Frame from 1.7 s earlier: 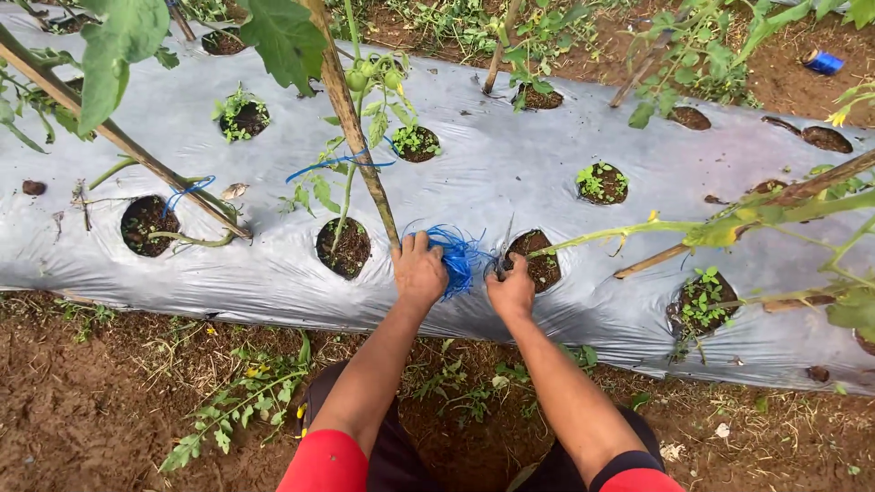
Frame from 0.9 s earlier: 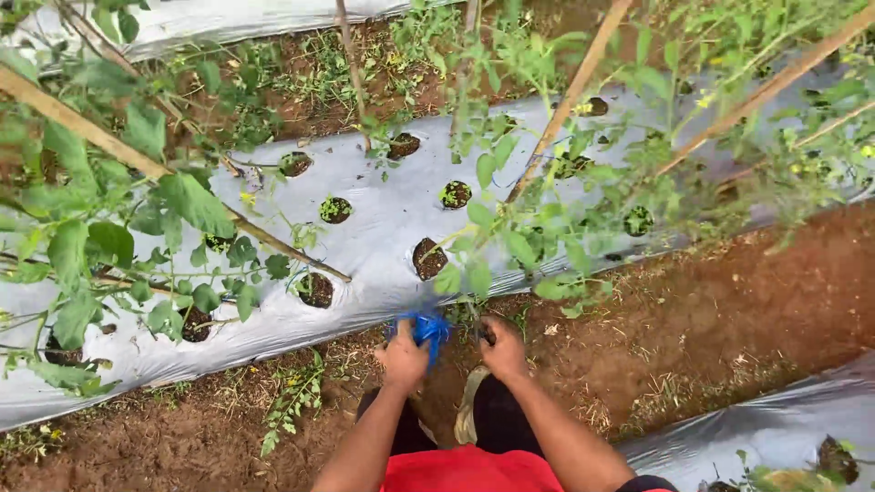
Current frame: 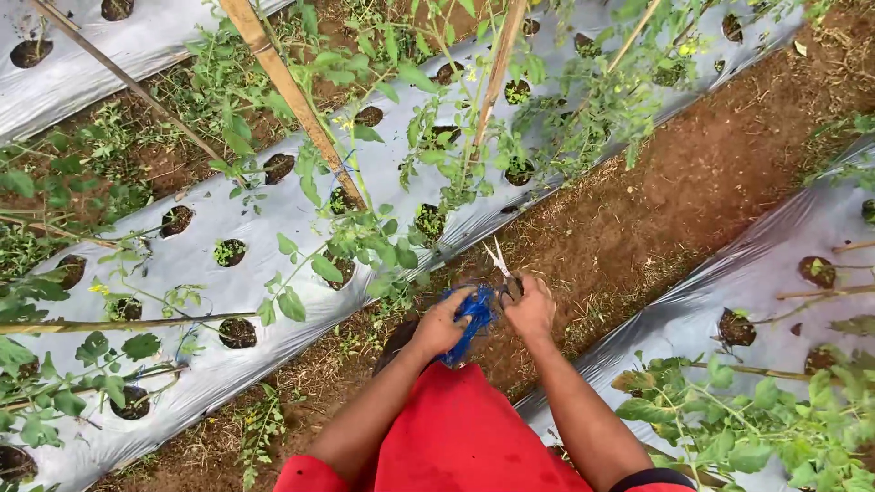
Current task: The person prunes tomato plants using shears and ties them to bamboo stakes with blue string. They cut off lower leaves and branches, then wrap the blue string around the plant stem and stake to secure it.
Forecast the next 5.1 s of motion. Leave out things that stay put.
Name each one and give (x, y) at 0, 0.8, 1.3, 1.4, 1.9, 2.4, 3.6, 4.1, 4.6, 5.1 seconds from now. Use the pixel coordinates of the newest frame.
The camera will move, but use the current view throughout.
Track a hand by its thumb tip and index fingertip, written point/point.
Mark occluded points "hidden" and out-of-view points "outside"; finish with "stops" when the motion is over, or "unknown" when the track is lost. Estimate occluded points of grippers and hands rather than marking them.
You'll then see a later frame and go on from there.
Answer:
bundle of blue string: (469, 314) (487, 206) (495, 217) (505, 222) (526, 239) (519, 220) (431, 227) (450, 206) (465, 221) (465, 220)
black-handled scissors: (506, 273) (558, 186) (576, 179) (582, 171) (581, 166) (534, 179) (493, 188) stops
leafy tomato branch: hidden hidden hidden hidden hidden hidden (435, 181) (443, 184) (463, 203) (487, 233)
left hand: (470, 317)/(475, 288) (498, 214)/(495, 205) (501, 223)/(499, 207) (516, 225)/(503, 215) (539, 231)/(520, 230) (518, 198)/(494, 195) (448, 190)/(435, 193) (442, 178)/(435, 179) (446, 200)/(444, 203) (449, 200)/(446, 199)
right hand: (506, 297)/(519, 279) (567, 199)/(567, 177) (591, 189)/(582, 171) (600, 181)/(587, 163) (600, 173)/(586, 158) (545, 186)/(539, 172) (494, 193)/(494, 180) (500, 194)/(498, 181) (497, 181)/(493, 179) (488, 181)/(485, 182)

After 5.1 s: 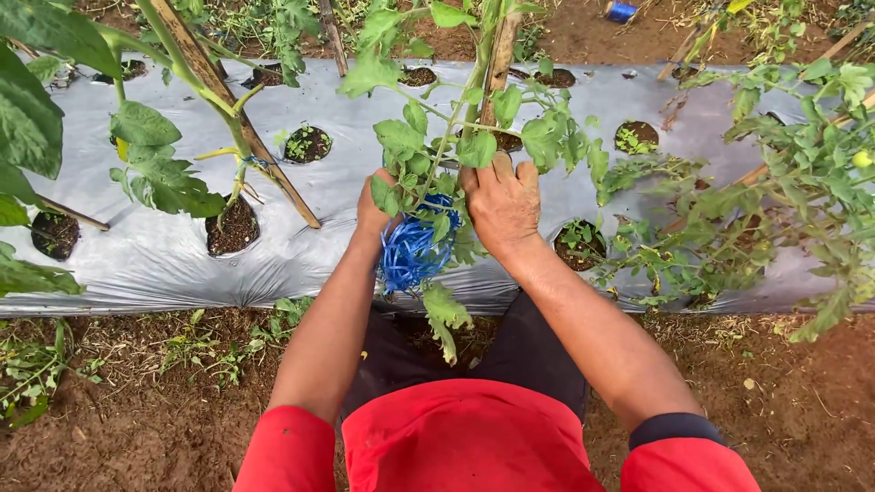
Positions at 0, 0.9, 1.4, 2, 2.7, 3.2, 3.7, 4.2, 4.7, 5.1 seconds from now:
bundle of blue string: (417, 246) (443, 324) (444, 252) (445, 240) (537, 245) (559, 225) (558, 232) (551, 267) (446, 132) (438, 124)
black-handled scissors: (487, 191) (510, 213) (516, 217) (471, 203) (624, 180) (604, 153) (589, 163) (596, 116) (553, 70) (540, 72)
leafy tomato branch: (444, 294) (451, 295) (475, 332) stops
leafy tomato branch: hidden (585, 166) (585, 166) (585, 166) (585, 166) (553, 144) (544, 173) (538, 303) (511, 309) (511, 309)
left hand: (404, 190)/(407, 193) (460, 313)/(450, 288) (446, 244)/(423, 239) (434, 207)/(433, 207) (552, 214)/(523, 186) (571, 170)/(562, 162) (561, 184)/(567, 173) (565, 239)/(555, 223) (477, 22)/outside outside
right hand: (476, 174)/(470, 173) (518, 238)/(522, 206) (525, 247)/(532, 212) (487, 228)/(488, 204) (630, 216)/(646, 177) (613, 185)/(626, 151) (602, 189)/(608, 170) (603, 157)/(613, 116) (564, 100)/(563, 57) (550, 100)/(544, 62)

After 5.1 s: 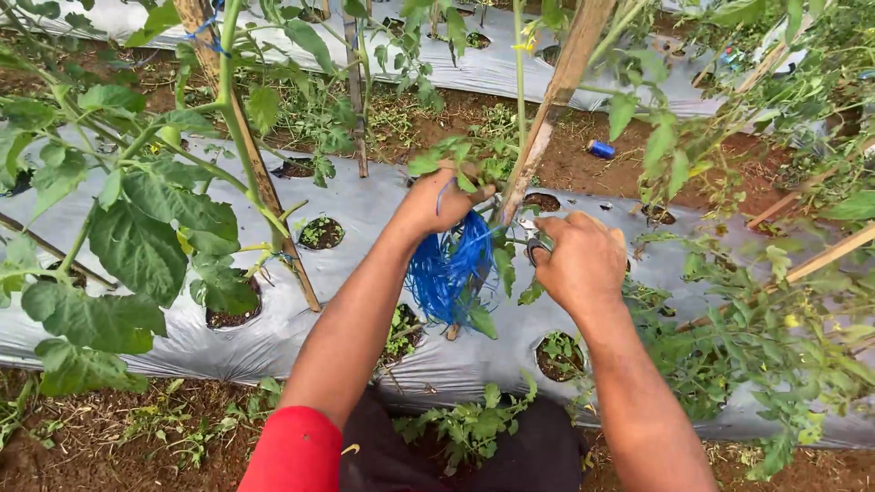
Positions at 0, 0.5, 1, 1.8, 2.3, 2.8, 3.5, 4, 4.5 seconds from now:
bundle of blue string: (447, 265) (428, 296) (402, 453) (435, 345) (414, 358) (371, 405) (387, 405) (397, 403) (389, 387)
black-handled scissors: (532, 232) (550, 254) (520, 352) (455, 327) (454, 340) (447, 387) (478, 342) (466, 341) (472, 335)
leafy tomato branch: (458, 160) (435, 181) (452, 421) outside stops
left hand: (496, 187)/(484, 177) (431, 231)/(428, 227) (425, 427)/(409, 400) (443, 309)/(437, 302) (417, 324)/(411, 328) (379, 370)/(373, 370) (397, 376)/(386, 356) (404, 394)/(394, 368) (380, 378)/(380, 369)
right hand: (539, 255)/(536, 225) (546, 295)/(558, 266) (517, 374)/(524, 350) (459, 356)/(469, 339) (455, 363)/(455, 345) (450, 397)/(440, 379) (474, 354)/(480, 351) (459, 356)/(465, 343) (410, 357)/(413, 344)

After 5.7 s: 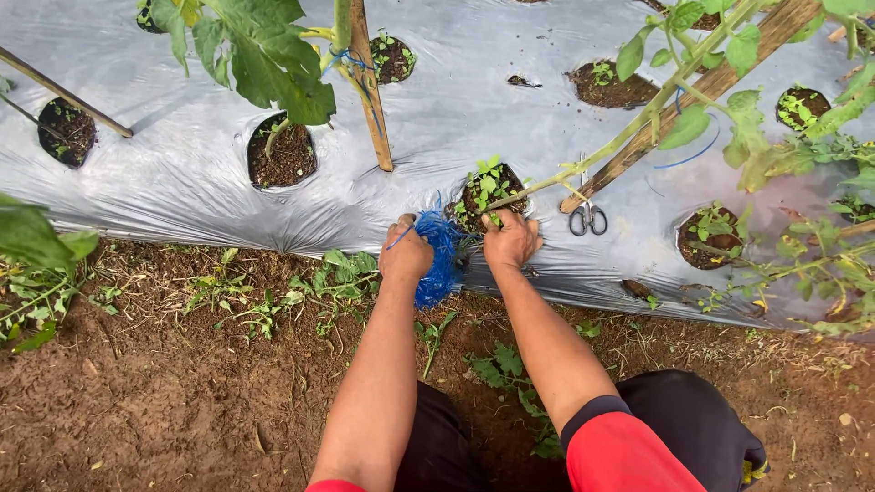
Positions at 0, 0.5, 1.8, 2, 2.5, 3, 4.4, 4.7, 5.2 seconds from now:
bundle of blue string: (436, 256) (416, 248) (443, 216) (445, 215) (427, 223) stops
clump of small green weeds: (488, 187) (488, 187) (477, 188) (477, 191) (458, 276) hidden hidden hidden hidden
left hand: (422, 237)/(412, 222) (403, 232)/(395, 220) (434, 213)/(427, 193) (435, 212)/(430, 194) (413, 211)/(408, 194) (424, 214)/(419, 195) (414, 215)/(410, 199) (413, 216)/(410, 200) (419, 217)/(419, 202)
right hand: (488, 222)/(492, 220) (448, 227)/(451, 206) (469, 190)/(475, 167) (472, 188)/(465, 181) (464, 292)/(454, 265) (460, 192)/(466, 189) (466, 210)/(466, 209) (466, 224)/(465, 219) (479, 239)/(478, 230)

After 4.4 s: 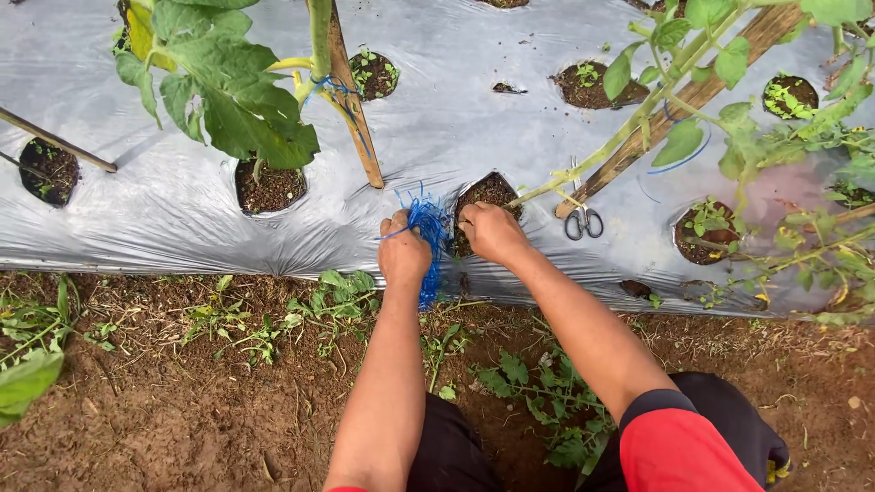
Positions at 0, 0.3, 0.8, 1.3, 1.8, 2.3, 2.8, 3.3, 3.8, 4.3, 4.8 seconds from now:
bundle of blue string: (428, 239) (427, 241) (432, 240) (437, 243) (447, 243) (513, 248) (603, 281) (588, 302) (638, 288) (638, 272) (632, 272)
left hand: (413, 232)/(409, 216) (413, 234)/(409, 218) (419, 235)/(418, 219) (424, 235)/(422, 220) (441, 234)/(435, 218) (519, 245)/(512, 222) (620, 273)/(615, 254) (612, 275)/(597, 271) (657, 277)/(654, 241) (643, 267)/(644, 244) (639, 267)/(637, 246)
right hand: (466, 224)/(466, 222) (467, 238)/(465, 232) (480, 252)/(478, 243) (513, 217)/(519, 217) (494, 254)/(491, 248) (550, 250)/(549, 236) (642, 255)/(636, 239) (635, 268)/(635, 264) (662, 241)/(665, 239) (679, 238)/(667, 221) (673, 247)/(671, 230)

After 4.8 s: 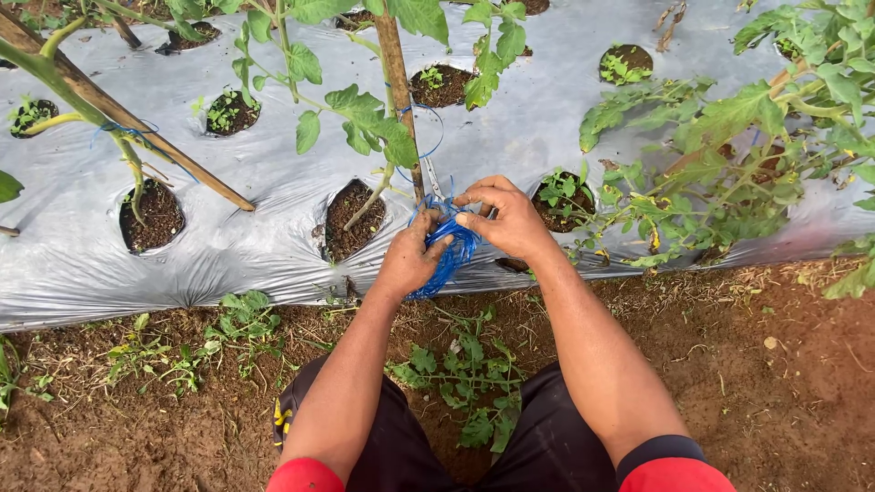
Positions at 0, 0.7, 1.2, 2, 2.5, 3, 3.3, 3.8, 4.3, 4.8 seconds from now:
bundle of blue string: (450, 246) (449, 248) (435, 295) (444, 328) stops
single strand of blue string: hidden (477, 191) (501, 201) (509, 91) outside outside outside outside outside outside
left hand: (448, 239)/(443, 221) (443, 236)/(442, 225) (439, 273)/(439, 263) (363, 237)/(366, 242) outside outside outside outside outside outside
right hand: (465, 216)/(458, 201) (495, 171)/(493, 169) (570, 139)/(563, 137) (526, 25)/(525, 27) outside outside outside outside outside outside

